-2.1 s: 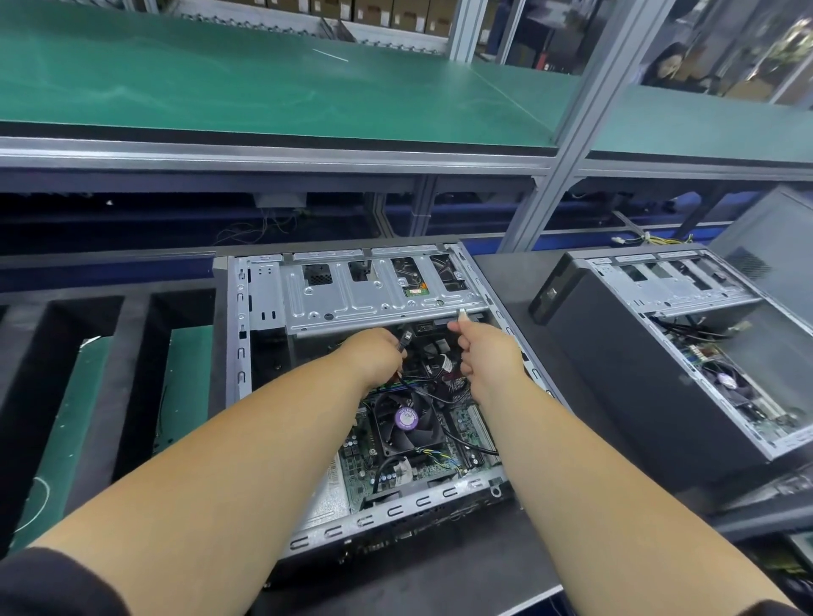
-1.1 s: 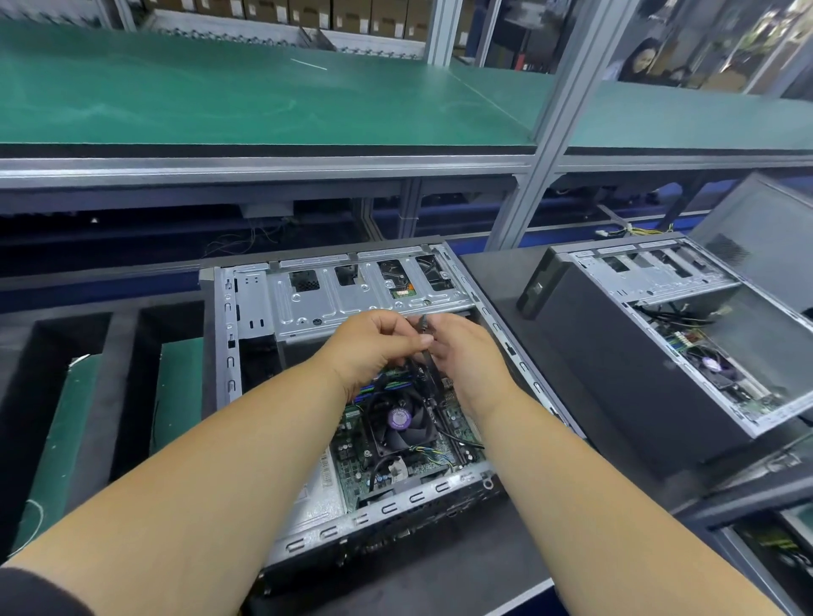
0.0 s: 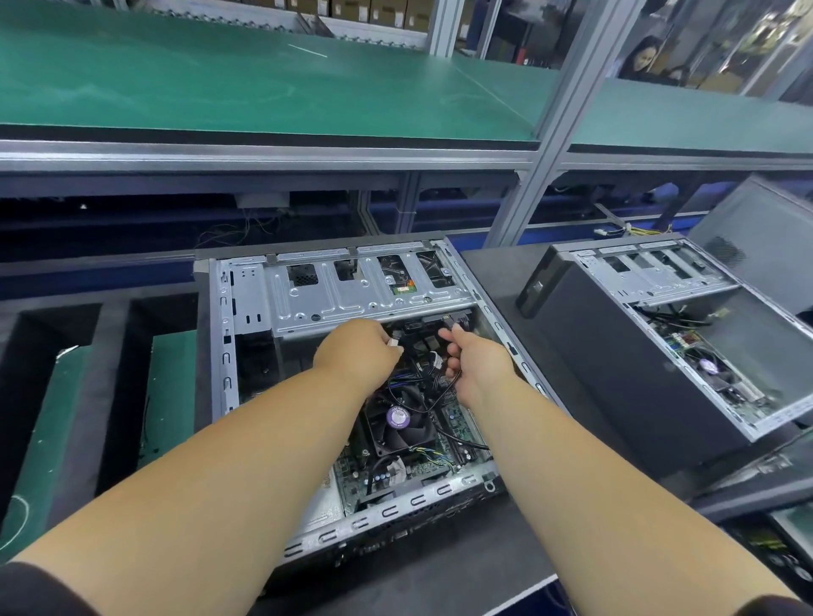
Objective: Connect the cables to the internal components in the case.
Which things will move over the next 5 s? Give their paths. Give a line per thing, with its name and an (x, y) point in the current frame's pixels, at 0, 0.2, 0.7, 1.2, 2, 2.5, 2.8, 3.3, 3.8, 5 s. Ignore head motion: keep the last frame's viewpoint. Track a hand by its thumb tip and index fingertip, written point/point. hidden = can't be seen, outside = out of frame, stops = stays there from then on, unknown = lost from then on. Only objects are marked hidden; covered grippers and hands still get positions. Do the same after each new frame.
black cables with connectors and white tag: (438, 353) (438, 354) (438, 355) (437, 353) (439, 352) (438, 373) (429, 365) stops
left hand: (397, 343)/(385, 353) (391, 349)/(384, 354) (382, 357)/(379, 363) (385, 357)/(382, 366) (392, 359)/(386, 362) (409, 354)/(390, 365) (412, 343)/(399, 365) (411, 352)/(405, 369) (411, 356)/(402, 371) (404, 352)/(406, 365)

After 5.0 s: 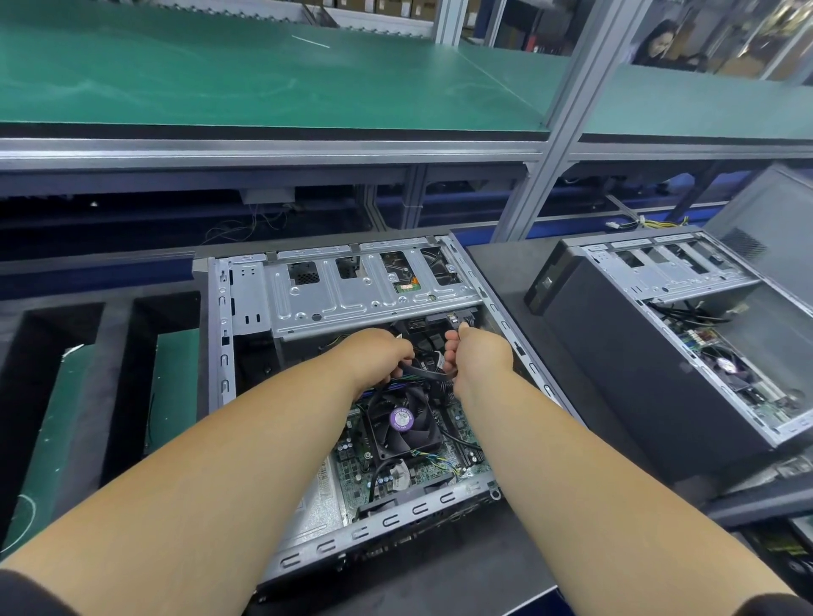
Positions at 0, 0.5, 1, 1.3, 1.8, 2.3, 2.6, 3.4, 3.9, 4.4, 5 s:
black cables with connectors and white tag: (434, 368) (440, 366) (451, 348) (452, 349) (439, 367) (439, 353) (453, 344) (449, 340) stops
left hand: (407, 352)/(409, 366) (420, 369)/(394, 356) (450, 349)/(428, 352) (452, 355)/(428, 355) (411, 343)/(397, 358) (409, 340)/(401, 341) (437, 351)/(456, 300) (436, 340)/(446, 314) (436, 319)/(446, 309) stops

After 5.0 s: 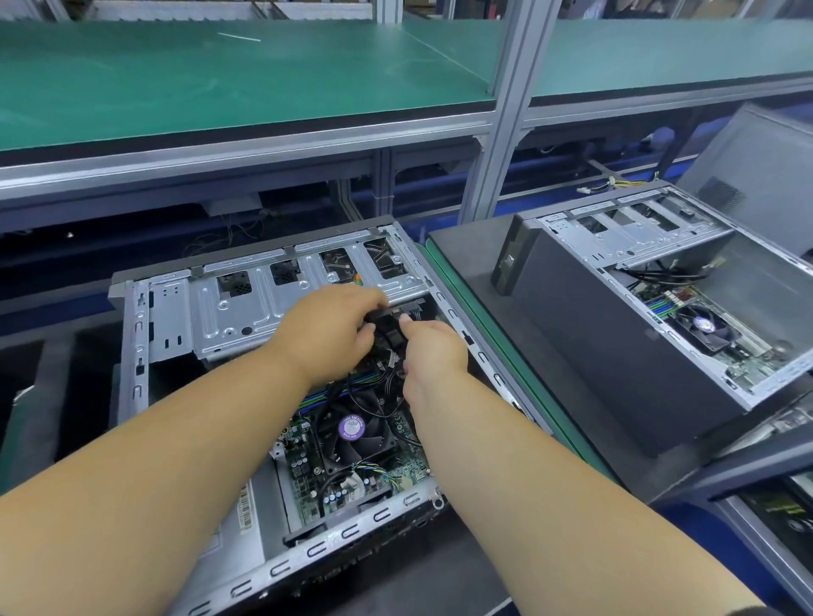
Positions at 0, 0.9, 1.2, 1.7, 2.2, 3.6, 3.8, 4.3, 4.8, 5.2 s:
black cables with connectors and white tag: (391, 335) (392, 335) (392, 336) (392, 337) (393, 333) (357, 345) (375, 342) (401, 335) (393, 345) (374, 290)
left hand: (373, 320)/(387, 304) (387, 313)/(386, 300) (389, 313)/(386, 302) (389, 312)/(385, 300) (389, 311)/(385, 299) (357, 357)/(358, 364) (381, 354)/(378, 364) (403, 346)/(399, 357) (364, 342)/(379, 350) (373, 298)/(377, 274)
right hand: (398, 317)/(400, 329) (401, 314)/(403, 327) (395, 317)/(399, 332) (397, 318)/(399, 332) (397, 319)/(398, 330) (357, 324)/(354, 346) (372, 321)/(360, 337) (407, 325)/(398, 330) (401, 330)/(390, 337) (374, 298)/(355, 290)

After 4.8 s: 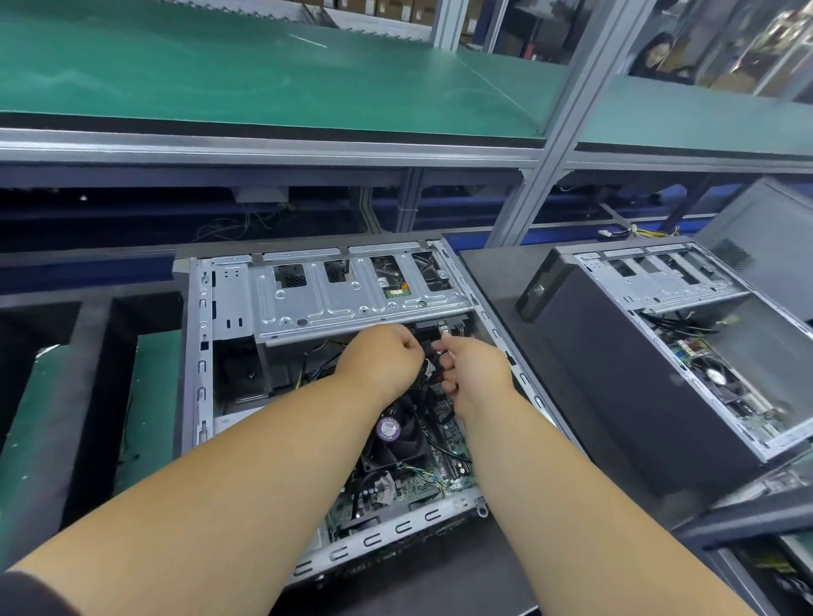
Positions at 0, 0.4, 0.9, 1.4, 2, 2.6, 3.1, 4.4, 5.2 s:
black cables with connectors and white tag: (434, 356) (435, 302) (434, 307) (437, 329) (440, 357) (440, 354) (438, 349) stops
left hand: (410, 349)/(422, 358) (436, 310)/(446, 287) (433, 303)/(443, 289) (426, 302)/(440, 290) (421, 334)/(424, 301) (423, 333)/(424, 303) (423, 338)/(425, 304) (434, 325)/(423, 313) (431, 328)/(424, 315)
right hand: (442, 342)/(432, 348) (429, 309)/(412, 299) (424, 312)/(405, 305) (435, 314)/(432, 321) (438, 337)/(438, 346) (437, 332)/(439, 343) (438, 329)/(442, 345) (436, 333)/(439, 347) (434, 331)/(437, 337)

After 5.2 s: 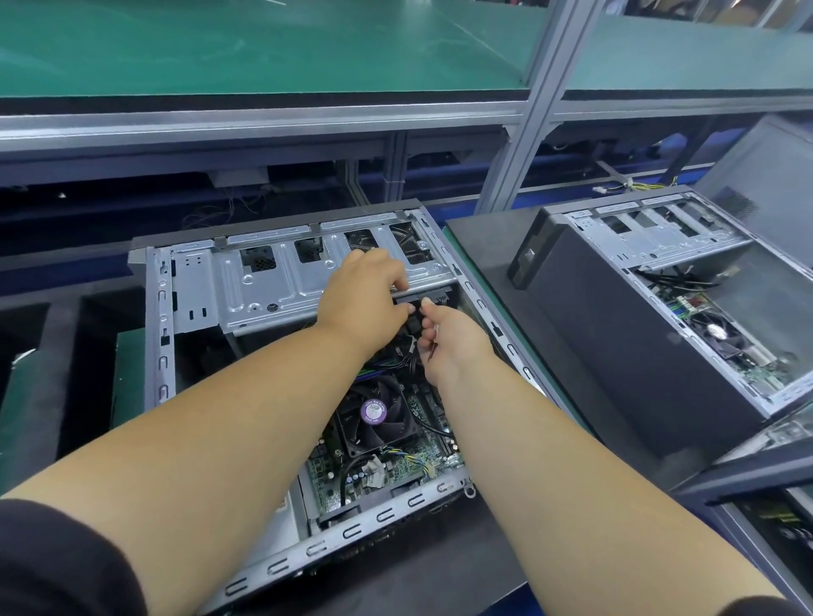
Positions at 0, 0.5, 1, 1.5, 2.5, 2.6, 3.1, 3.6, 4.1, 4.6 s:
black cables with connectors and white tag: (417, 326) (422, 344) (422, 363) (378, 359) (333, 313) (342, 310) (328, 311) (414, 343) (406, 349) (418, 345)
left hand: (412, 303)/(403, 290) (394, 318)/(399, 279) (382, 366)/(397, 374) (394, 427)/(392, 411) (334, 275)/(344, 319) (334, 277)/(344, 317) (329, 280)/(326, 300) (386, 349)/(414, 349) (378, 338)/(388, 348) (382, 341)/(409, 339)
right hand: (417, 306)/(420, 312) (418, 325)/(425, 340) (445, 397)/(443, 392) (365, 356)/(364, 352) (333, 335)/(324, 334) (331, 314)/(319, 322) (300, 302)/(306, 309) (435, 350)/(437, 352) (407, 346)/(403, 355) (417, 339)/(417, 342)

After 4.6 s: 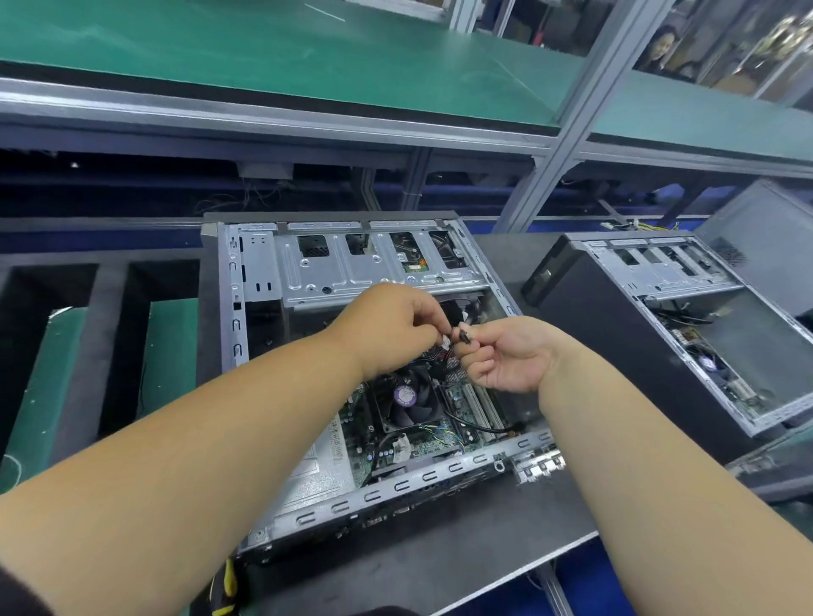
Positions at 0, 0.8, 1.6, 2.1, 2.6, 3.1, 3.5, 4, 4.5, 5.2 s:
black cables with connectors and white tag: (457, 338) (478, 328) (451, 362) (445, 342) (445, 341) (444, 341) (444, 340) (443, 340) (444, 352) (412, 415)
left hand: (430, 330)/(453, 331) (432, 384)/(461, 352) (404, 351)/(438, 330) (399, 345)/(428, 315) (392, 359)/(425, 317) (392, 361)/(423, 318) (390, 362)/(423, 320) (393, 360)/(428, 321) (408, 360)/(430, 338) outside
right hand: (453, 334)/(456, 336) (470, 320)/(472, 322) (476, 372)/(471, 370) (478, 340)/(466, 340) (477, 336)/(471, 338) (481, 341)/(468, 342) (480, 341)/(468, 345) (476, 343)/(458, 341) (464, 344)/(472, 354) outside

